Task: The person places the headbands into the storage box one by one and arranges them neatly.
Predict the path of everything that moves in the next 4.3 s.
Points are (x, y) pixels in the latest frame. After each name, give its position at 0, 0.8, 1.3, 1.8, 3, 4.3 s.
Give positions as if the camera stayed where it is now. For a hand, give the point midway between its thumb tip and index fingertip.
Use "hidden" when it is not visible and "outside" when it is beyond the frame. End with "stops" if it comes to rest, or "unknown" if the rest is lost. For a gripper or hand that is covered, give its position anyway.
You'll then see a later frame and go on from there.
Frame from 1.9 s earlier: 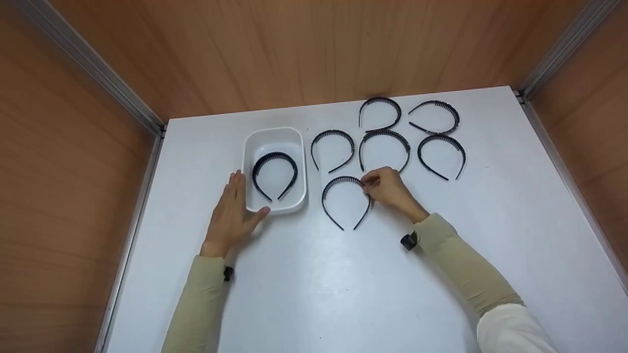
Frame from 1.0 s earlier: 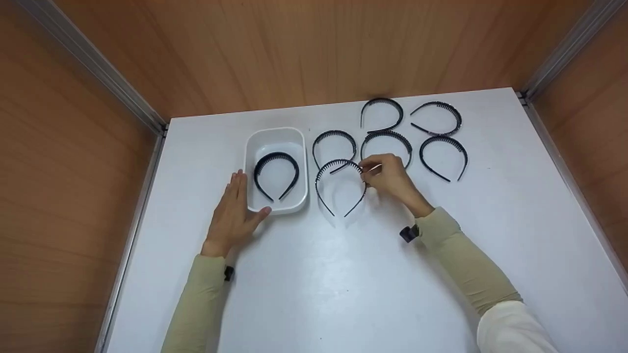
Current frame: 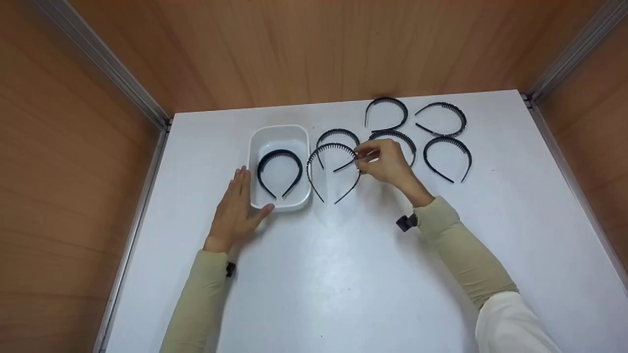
black toothed headband: (334, 171) (317, 161) (307, 157) (295, 155) (280, 161) (277, 167)
right hand: (351, 158) (334, 147) (322, 143) (311, 140) (292, 142) (288, 148)

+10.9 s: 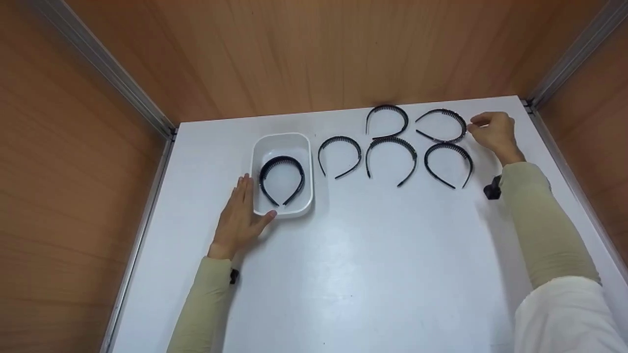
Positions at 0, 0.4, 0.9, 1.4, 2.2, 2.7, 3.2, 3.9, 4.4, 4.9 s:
black toothed headband: (448, 164) (448, 164) (448, 164) (448, 164) (449, 165) (449, 165) (448, 165) (443, 158) (435, 157) (424, 155)

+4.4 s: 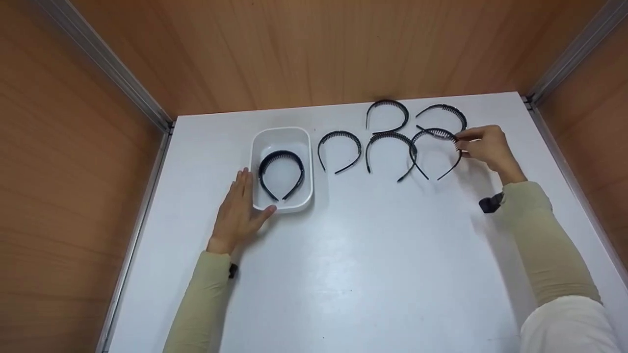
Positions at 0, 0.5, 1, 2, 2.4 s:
black toothed headband: (436, 152) (425, 150) (416, 149) (399, 147) (391, 147)
right hand: (452, 141) (442, 140) (434, 138) (417, 136) (409, 136)

